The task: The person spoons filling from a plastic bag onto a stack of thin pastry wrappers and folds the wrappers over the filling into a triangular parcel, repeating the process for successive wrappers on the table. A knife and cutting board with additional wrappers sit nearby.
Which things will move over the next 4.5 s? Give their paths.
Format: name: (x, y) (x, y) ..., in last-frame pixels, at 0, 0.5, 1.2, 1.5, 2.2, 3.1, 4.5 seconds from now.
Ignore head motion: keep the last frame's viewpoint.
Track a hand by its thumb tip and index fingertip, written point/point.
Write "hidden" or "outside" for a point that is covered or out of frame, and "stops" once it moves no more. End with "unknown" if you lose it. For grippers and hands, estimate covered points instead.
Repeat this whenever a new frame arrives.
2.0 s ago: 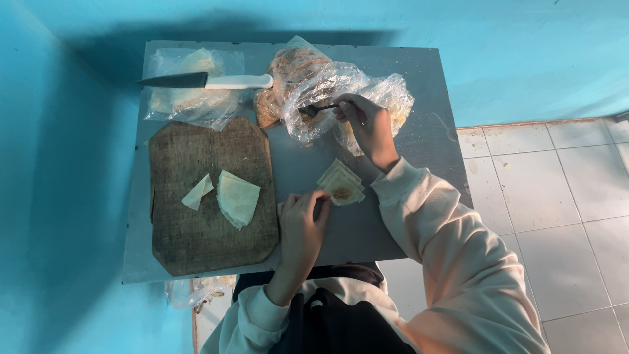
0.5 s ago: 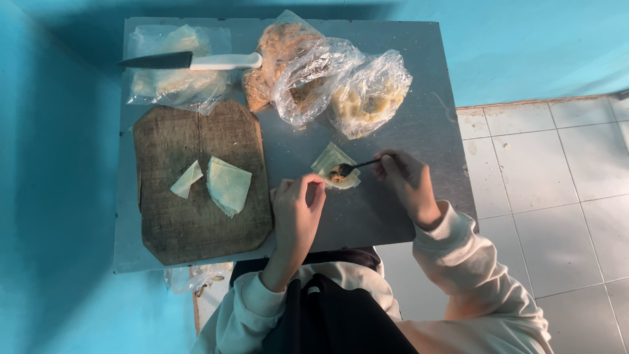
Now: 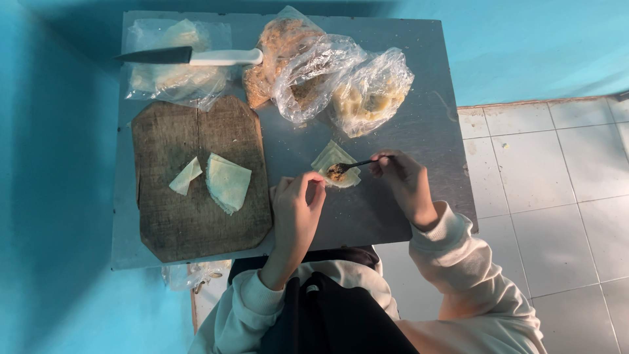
small black spoon: (354, 165) (356, 162) (331, 89) (316, 96) stops
right hand: (383, 161)/(377, 158) (387, 158)/(380, 155) (358, 95)/(350, 86) (345, 125)/(348, 100) (357, 183)/(361, 173) (346, 185)/(345, 171) (350, 192)/(340, 177)

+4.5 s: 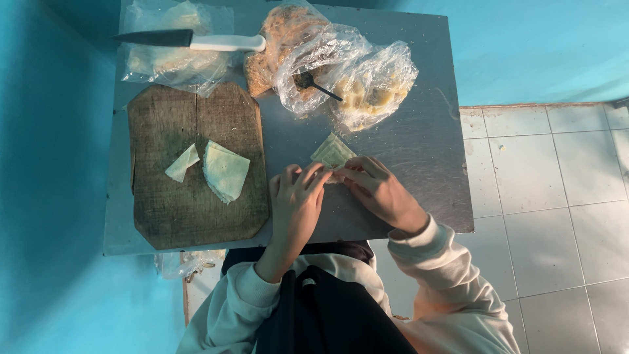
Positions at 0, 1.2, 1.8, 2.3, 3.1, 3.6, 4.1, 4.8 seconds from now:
thin pastry wrapper: (334, 172) (331, 168) (330, 166) (332, 168) (332, 162) (334, 162) (332, 165) (332, 157)
left hand: (322, 186)/(328, 169) (326, 175)/(324, 169) (325, 169)/(323, 160) (326, 178)/(321, 165) (326, 163)/(317, 164) (328, 161)/(320, 157) (326, 169)/(320, 162) (322, 154)/(315, 160)
right hand: (348, 186)/(338, 171) (339, 181)/(337, 166) (340, 177)/(336, 161) (350, 178)/(339, 166) (344, 163)/(340, 157) (347, 163)/(343, 156) (346, 173)/(343, 160) (343, 157)/(344, 150)

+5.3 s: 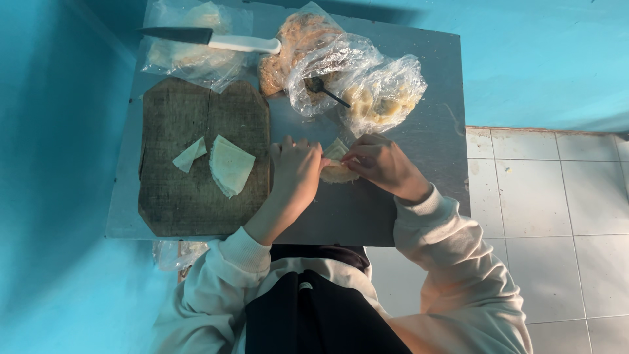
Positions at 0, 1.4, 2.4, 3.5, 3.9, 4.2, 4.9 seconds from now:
thin pastry wrapper: (335, 160) (335, 152) (335, 148) (343, 147) (342, 140) (340, 131) (407, 272)
left hand: (329, 159)/(317, 157) (327, 160)/(328, 156) (326, 156)/(328, 146) (332, 159)/(331, 146) (335, 159)/(333, 144) (334, 161)/(331, 147) (319, 158)/(324, 150)
right hand: (349, 167)/(346, 159) (343, 166)/(340, 154) (343, 159)/(339, 149) (357, 158)/(346, 146) (355, 149)/(349, 135) (350, 141)/(348, 128) (419, 280)/(407, 267)

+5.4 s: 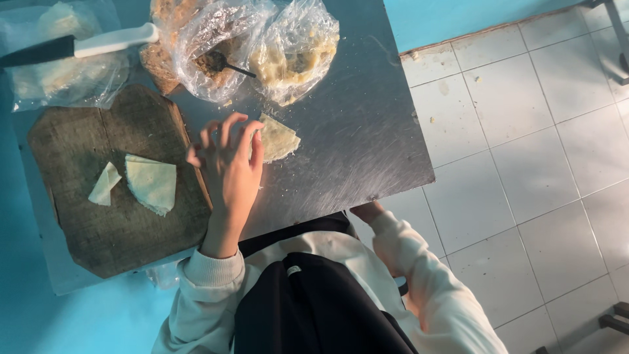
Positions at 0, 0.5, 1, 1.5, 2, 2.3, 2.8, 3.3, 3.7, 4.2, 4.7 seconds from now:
thin pastry wrapper: (278, 140) (278, 140) (278, 140) (271, 141) (268, 138) (267, 140) (274, 147) (271, 151) (274, 148) (285, 155) (282, 154)
left hand: (256, 138)/(260, 127) (257, 137)/(260, 126) (261, 154)/(256, 141) (272, 155)/(262, 146) (273, 146)/(267, 139) (275, 155)/(268, 150) (283, 163)/(275, 159) (280, 167)/(271, 155) (280, 177)/(275, 164) (285, 182)/(281, 173) (283, 183)/(279, 173)
right hand: (329, 169)/(329, 165) (320, 146)/(317, 145) (394, 254)/(384, 251) (319, 156)/(307, 142) (306, 157)/(304, 134) (317, 148)/(309, 137) (322, 154)/(313, 145) (401, 5)/(374, 13) (332, 94)/(320, 71) (337, 95)/(324, 81) (343, 93)/(322, 70)

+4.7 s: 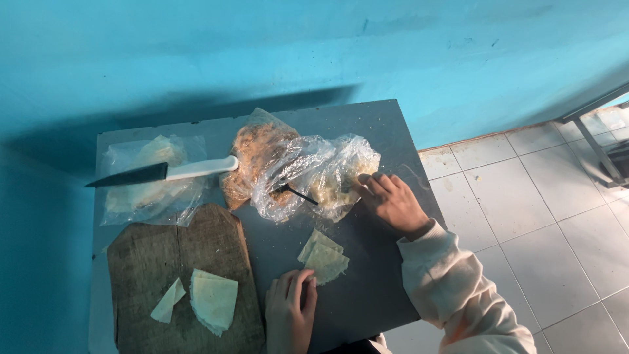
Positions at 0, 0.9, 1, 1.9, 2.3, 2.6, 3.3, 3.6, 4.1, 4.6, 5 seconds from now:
small black spoon: (299, 194) (299, 194) (299, 194) (299, 194) (299, 194) (299, 194) (299, 194) (299, 194) (290, 185) (301, 181) (318, 182)
left hand: (313, 283)/(310, 271) (313, 277)/(309, 266) (313, 277)/(309, 266) (307, 280)/(307, 260) (307, 275)/(307, 257) (309, 277)/(312, 253) (312, 277)/(314, 254) (313, 280)/(316, 254) (322, 277)/(322, 258) (325, 280)/(324, 260) (316, 280)/(319, 257)
right hand: (370, 197)/(352, 177) (377, 192)/(355, 176) (379, 189)/(355, 174) (364, 221)/(345, 216) (357, 239)/(316, 235) (349, 240)/(316, 234) (361, 233)/(334, 222) (328, 201)/(320, 173) (310, 180)/(306, 172) (324, 173)/(321, 169) (349, 169)/(342, 169)

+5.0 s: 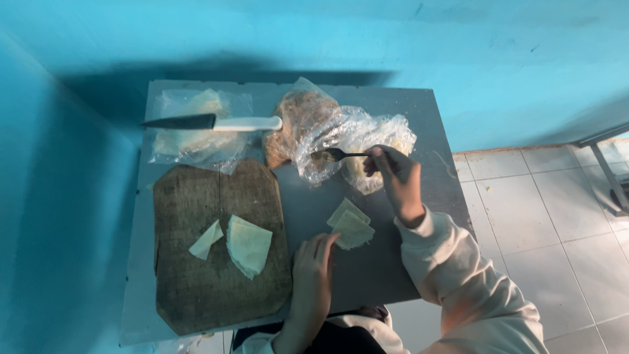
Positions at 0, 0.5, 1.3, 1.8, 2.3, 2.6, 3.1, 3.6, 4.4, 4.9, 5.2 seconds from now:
small black spoon: (352, 154) (368, 219) (363, 225) (362, 225) (339, 150) (331, 149) (352, 155) (366, 220) (362, 229) (338, 149) (318, 160)
left hand: (331, 254)/(337, 232) (332, 242)/(332, 232) (332, 239)/(331, 224) (333, 240)/(332, 224) (333, 242)/(332, 227) (338, 245)/(336, 229) (336, 242)/(334, 226) (335, 242)/(332, 226) (334, 243)/(332, 226) (334, 242)/(334, 226) (335, 244)/(327, 220)
right hand: (377, 151)/(368, 151) (396, 216)/(387, 216) (391, 230)/(386, 225) (392, 233)/(388, 229) (347, 156)/(346, 147) (346, 150)/(343, 143) (378, 151)/(372, 150) (394, 223)/(389, 221) (388, 242)/(384, 236) (350, 169)/(343, 152) (358, 196)/(355, 179)

